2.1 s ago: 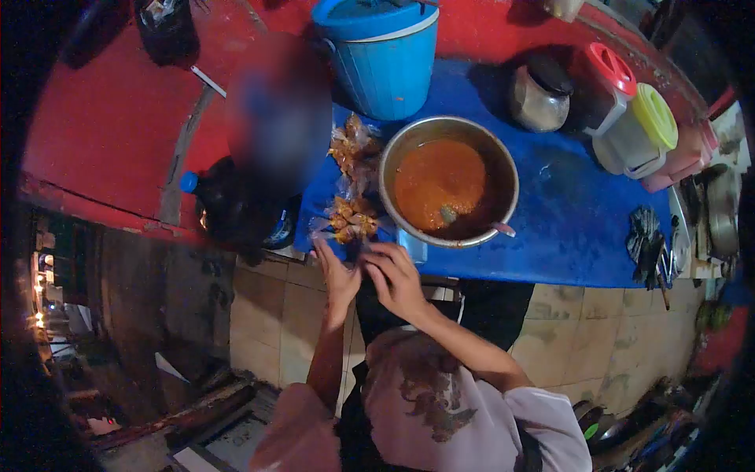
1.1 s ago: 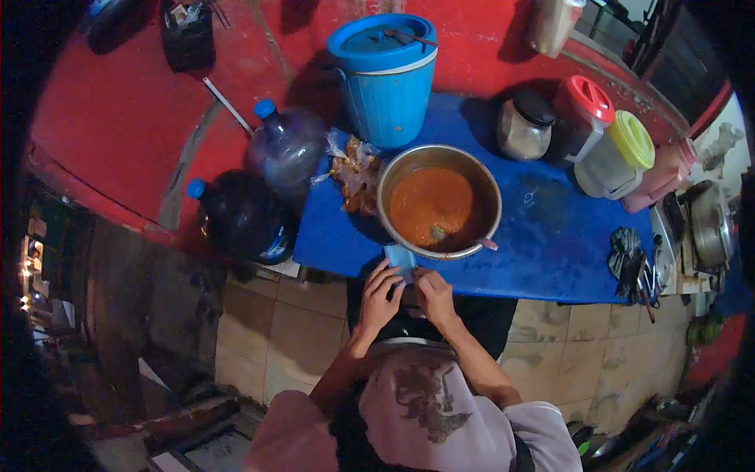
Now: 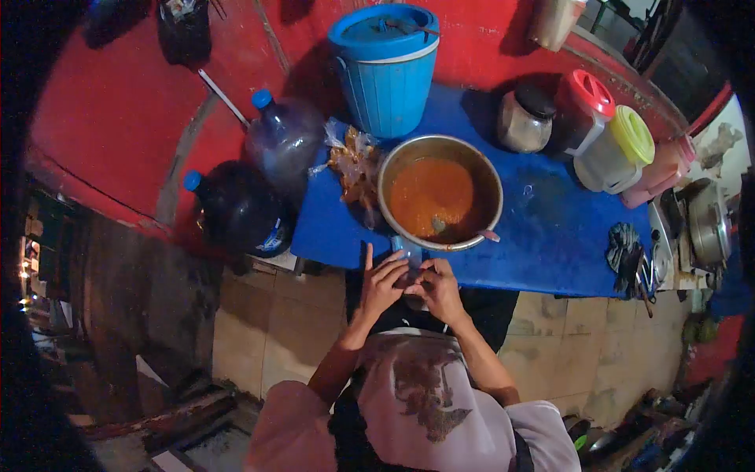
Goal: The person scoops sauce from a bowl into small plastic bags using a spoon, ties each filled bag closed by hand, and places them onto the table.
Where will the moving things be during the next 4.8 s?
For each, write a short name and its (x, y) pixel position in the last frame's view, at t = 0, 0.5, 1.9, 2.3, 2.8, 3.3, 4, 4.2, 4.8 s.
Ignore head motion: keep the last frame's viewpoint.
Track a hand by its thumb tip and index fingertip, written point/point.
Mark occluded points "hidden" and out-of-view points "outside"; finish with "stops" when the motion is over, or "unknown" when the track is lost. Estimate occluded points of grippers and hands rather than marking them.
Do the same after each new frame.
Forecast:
metal spoon: (468, 229) (468, 229) (468, 229) (468, 229) (468, 229) (468, 229) (468, 229) (468, 229) (451, 201)
small clear plastic bag: (412, 271) (426, 298) (447, 285) (452, 308) (442, 314) (439, 288) (432, 301) (401, 272) (376, 231)
left hand: (404, 276)/(407, 270) (396, 284)/(413, 275) (438, 304)/(440, 302) (450, 313)/(450, 319) (424, 312)/(429, 308) (429, 295)/(431, 270) (438, 305)/(447, 280) (398, 275)/(401, 257) (368, 228)/(373, 215)
right hand: (410, 289)/(423, 280) (444, 273)/(439, 283) (452, 305)/(457, 304) (461, 300)/(463, 292) (459, 295)/(456, 298) (457, 309)/(467, 285) (424, 339)/(425, 314) (499, 238)/(515, 233) (472, 178)/(469, 183)

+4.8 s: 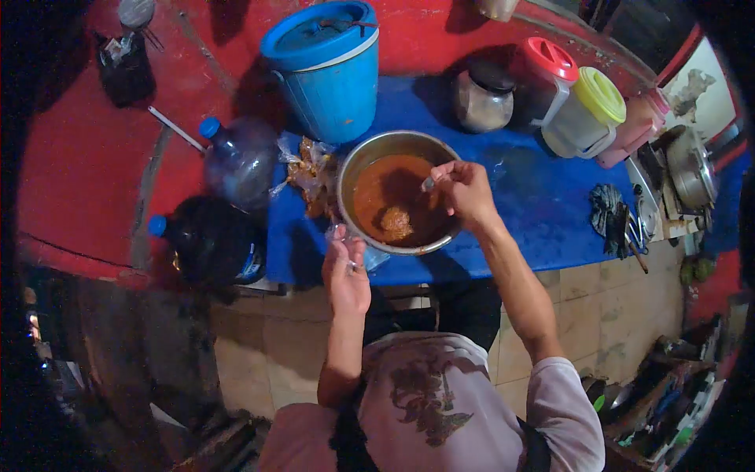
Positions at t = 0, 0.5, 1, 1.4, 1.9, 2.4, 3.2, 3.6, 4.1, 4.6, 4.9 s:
metal spoon: (418, 198) (402, 194) (436, 218) (443, 221) stops
small clear plastic bag: (343, 247) (379, 224) (365, 239) (400, 257) (397, 285) (437, 278) (402, 297) (409, 299) (409, 302) (433, 303) (416, 310)
left hand: (334, 246)/(338, 229) (394, 219)/(380, 199) (362, 238)/(358, 218) (402, 260)/(393, 257) (412, 286)/(402, 281) (439, 298)/(448, 295) (409, 304)/(417, 295) (415, 318)/(422, 311) (431, 312)/(429, 309) (427, 312)/(426, 301) (410, 327)/(407, 314)
right hand: (434, 173)/(432, 178) (415, 167)/(417, 175) (468, 215)/(466, 214) (439, 235)/(439, 235) (429, 269)/(428, 264) (469, 238)/(468, 239) (416, 340)/(413, 336) (437, 323)/(439, 316) (431, 309)/(425, 310) (432, 309)/(437, 309) (418, 308)/(419, 311)

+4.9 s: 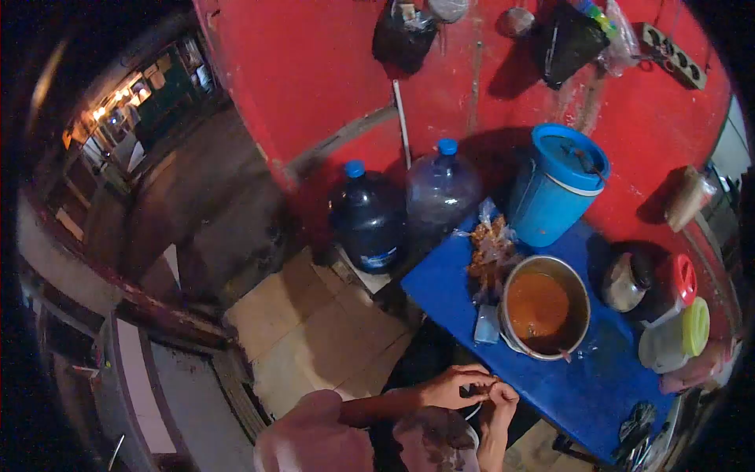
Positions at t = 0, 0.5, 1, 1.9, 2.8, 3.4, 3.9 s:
small clear plastic bag: (487, 388) (449, 360) (468, 277) stops
small clear plastic bag: hidden hidden hidden (483, 351) (490, 368) (487, 383) (480, 393)
left hand: (486, 392)/(494, 382) (454, 356)/(456, 357) (473, 350)/(487, 336) (470, 352)/(481, 348) (478, 345)/(472, 353) (481, 382)/(483, 379) (488, 364)/(487, 373)
right hand: (492, 387)/(490, 389) (463, 374)/(465, 370) (486, 348)/(490, 339) (484, 360)/(487, 356) (512, 376)/(509, 378) (492, 386)/(497, 382) (502, 390)/(491, 401)

